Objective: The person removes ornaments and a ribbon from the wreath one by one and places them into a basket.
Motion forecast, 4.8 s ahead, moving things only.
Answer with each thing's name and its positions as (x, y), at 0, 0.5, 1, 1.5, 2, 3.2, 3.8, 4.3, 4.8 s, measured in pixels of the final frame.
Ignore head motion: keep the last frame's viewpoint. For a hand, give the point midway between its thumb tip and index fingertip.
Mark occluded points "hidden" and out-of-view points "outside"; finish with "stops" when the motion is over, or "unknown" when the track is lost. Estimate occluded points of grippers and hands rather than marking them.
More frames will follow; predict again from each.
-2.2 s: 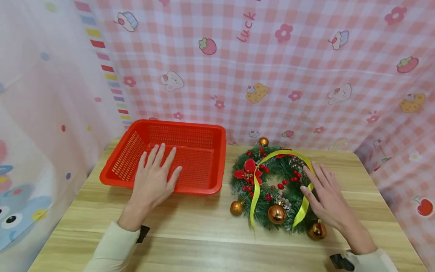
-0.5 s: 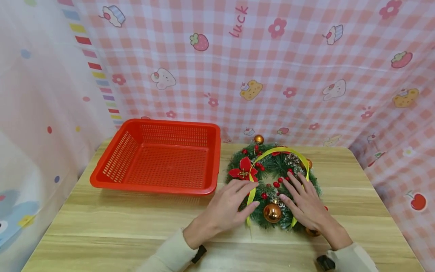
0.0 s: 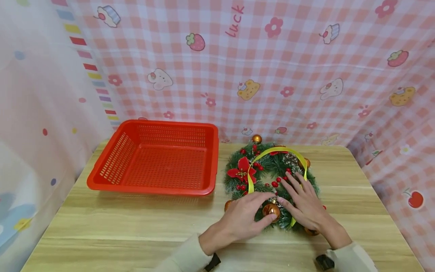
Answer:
shiny copper ball ornament: (271, 212) (272, 212) (271, 205) (268, 195) (278, 198) (266, 175) (264, 174) (258, 170) (233, 164)
left hand: (273, 202) (276, 206) (272, 198) (268, 188) (279, 190) (262, 163) (261, 163) (256, 161) (234, 156)

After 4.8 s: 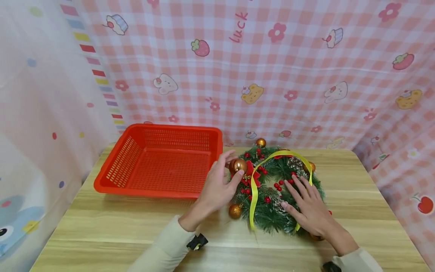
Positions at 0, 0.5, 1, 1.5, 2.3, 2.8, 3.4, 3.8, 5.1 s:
shiny copper ball ornament: (238, 167) (196, 160) (178, 162) (200, 171) stops
left hand: (238, 159) (202, 154) (186, 156) (187, 157) (221, 169) (222, 171) (222, 171) (222, 171) (240, 187)

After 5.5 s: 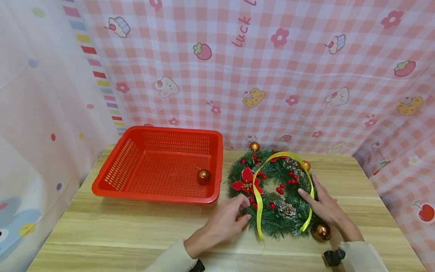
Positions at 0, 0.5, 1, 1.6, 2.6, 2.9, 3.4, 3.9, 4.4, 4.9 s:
glittery gold ball ornament: (241, 222) hidden hidden (258, 225) (268, 220) (263, 225) (259, 223) (246, 216) (234, 203) (218, 186)
left hand: (248, 207) (247, 206) (248, 204) (253, 198) (260, 195) (263, 198) (256, 201) (245, 193) (233, 181) (218, 167)

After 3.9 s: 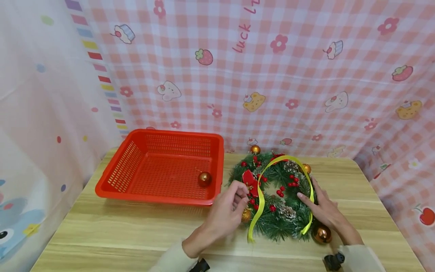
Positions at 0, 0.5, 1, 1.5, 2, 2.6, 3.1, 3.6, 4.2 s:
glittery gold ball ornament: (245, 215) (234, 202) (220, 186) (207, 180) (199, 182) (198, 183) (202, 190) hidden hidden
left hand: (245, 194) (234, 183) (219, 169) (204, 163) (196, 165) (197, 167) (203, 172) (221, 179) (222, 177)

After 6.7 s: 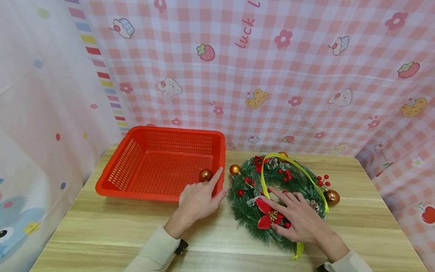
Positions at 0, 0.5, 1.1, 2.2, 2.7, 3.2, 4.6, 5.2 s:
satin gold ball ornament: (235, 170) (235, 170) (235, 170) (235, 170) (235, 170) (235, 170) hidden (245, 200)
left hand: (223, 176) (223, 177) (223, 176) (223, 176) (223, 177) (223, 177) (254, 193) (253, 193)
right hand: (262, 207) (294, 191) (296, 190) (303, 179) (297, 186) (300, 181) unknown

